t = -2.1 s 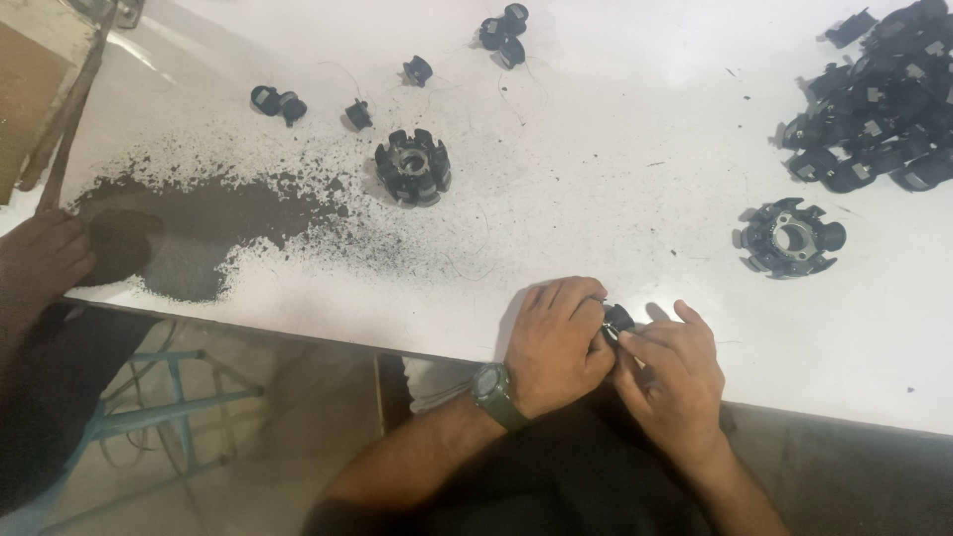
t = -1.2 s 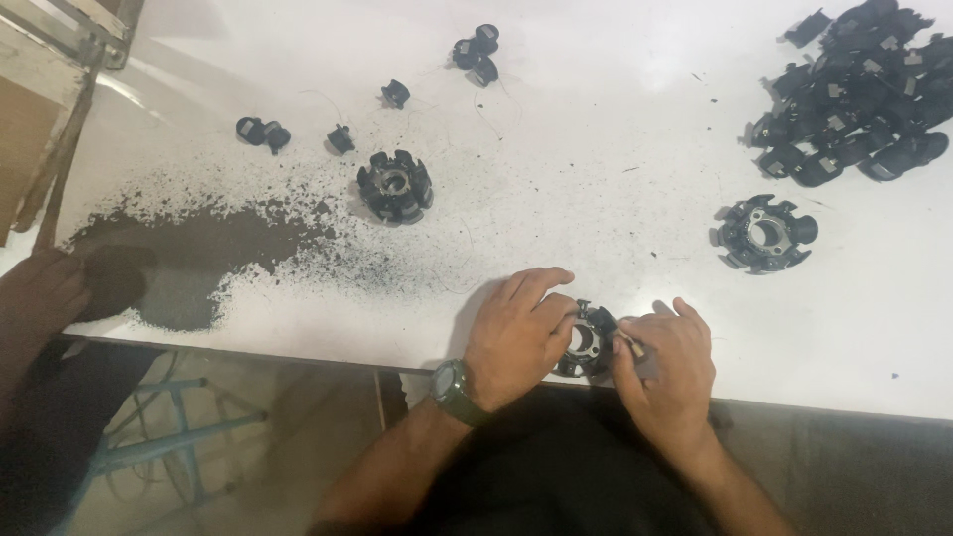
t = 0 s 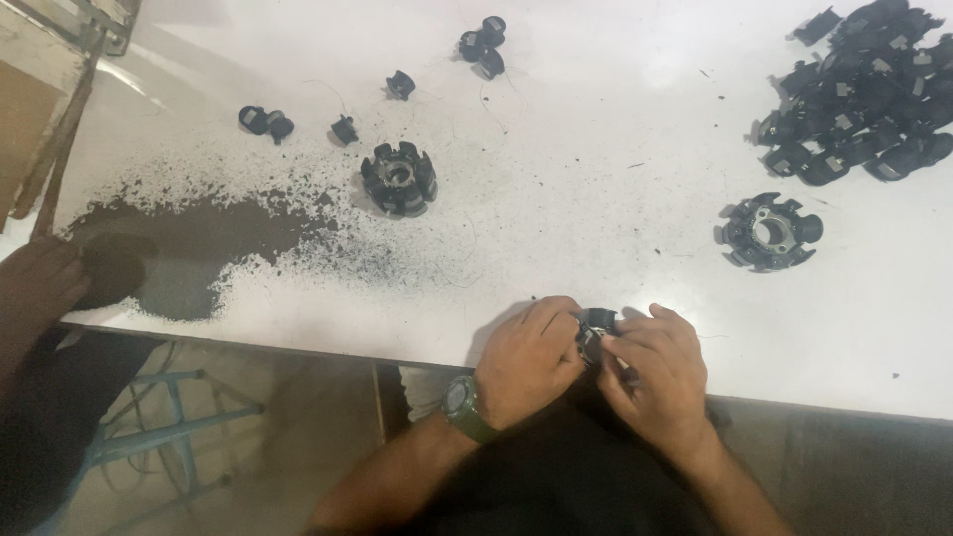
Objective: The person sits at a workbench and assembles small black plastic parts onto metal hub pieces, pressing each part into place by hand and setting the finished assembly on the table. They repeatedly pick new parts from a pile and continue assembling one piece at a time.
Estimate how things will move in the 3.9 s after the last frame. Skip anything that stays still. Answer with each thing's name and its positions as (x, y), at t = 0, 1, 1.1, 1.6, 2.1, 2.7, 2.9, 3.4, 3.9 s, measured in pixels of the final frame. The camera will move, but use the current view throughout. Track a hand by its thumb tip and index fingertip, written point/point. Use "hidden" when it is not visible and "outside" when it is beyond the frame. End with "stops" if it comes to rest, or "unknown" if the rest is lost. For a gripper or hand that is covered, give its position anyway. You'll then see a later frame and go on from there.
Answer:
black stator hub with metal centre: (591, 341) (685, 291) (709, 280) stops
black stator hub with metal centre: (398, 176) (398, 176) (398, 176) (422, 203) (431, 243) (466, 253) (558, 316) (572, 321) (564, 323)
black stator hub with metal centre: (770, 231) (770, 231) (786, 222) (803, 209) stops
small pale-handled blade tool: (625, 366) (719, 317) (722, 317) (682, 319) (683, 313) (682, 302) (676, 303) (616, 323) (606, 338)
left hand: (570, 337)/(570, 330) (456, 248)/(422, 207) (396, 196)/(337, 156) (444, 271)/(369, 167) (454, 279)/(380, 178) (500, 283)/(457, 178) (570, 356)/(574, 252) (575, 326)/(572, 303) (564, 321)/(561, 308)
right hand: (604, 354)/(611, 340) (701, 306)/(714, 296) (711, 317)/(722, 303) (680, 323)/(690, 305) (675, 318)/(681, 299) (679, 314)/(685, 292) (679, 314)/(688, 296) (616, 330)/(627, 315) (595, 336)/(598, 314)

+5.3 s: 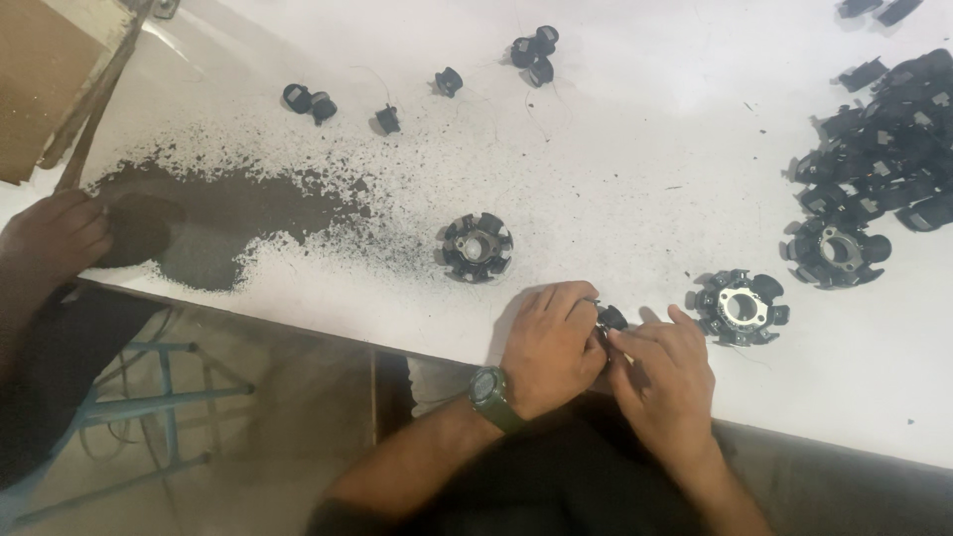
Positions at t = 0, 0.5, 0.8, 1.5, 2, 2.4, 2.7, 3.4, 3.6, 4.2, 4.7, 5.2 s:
black stator hub with metal centre: (740, 307) (740, 307) (740, 307) (740, 307) (740, 307) (740, 307) (740, 307) (807, 296) stops
black stator hub with metal centre: (597, 339) (596, 337) (595, 336) (604, 350) (600, 351) (601, 353) (599, 353) (727, 321) (736, 325) stops
black stator hub with metal centre: (475, 247) (475, 247) (475, 247) (475, 247) (475, 247) (475, 247) (475, 247) (583, 334) (590, 338) (585, 340) (598, 348) (596, 350)
small pale-handled blade tool: (624, 354) (643, 348) (640, 346) (634, 359) (626, 363) (625, 362) (625, 360) (763, 326) (688, 352) (640, 349) (639, 369) (634, 365)
left hand: (591, 333)/(592, 316) (591, 319)/(594, 304) (576, 322)/(577, 312) (591, 333)/(591, 319) (582, 339)/(585, 325) (582, 341)/(586, 323) (573, 336)/(574, 322) (589, 385)/(591, 289) (604, 389)/(592, 323) (541, 359)/(530, 352) (602, 347)/(601, 330) (598, 351)/(598, 325)
right hand: (617, 354)/(617, 335) (629, 342)/(639, 328) (628, 343)/(639, 328) (620, 359)/(627, 337) (612, 360)/(619, 338) (611, 357)/(619, 339) (617, 357)/(620, 339) (750, 327)/(767, 315) (686, 353)/(697, 344) (629, 349)/(639, 332) (629, 368)/(642, 353) (622, 365)/(634, 346)

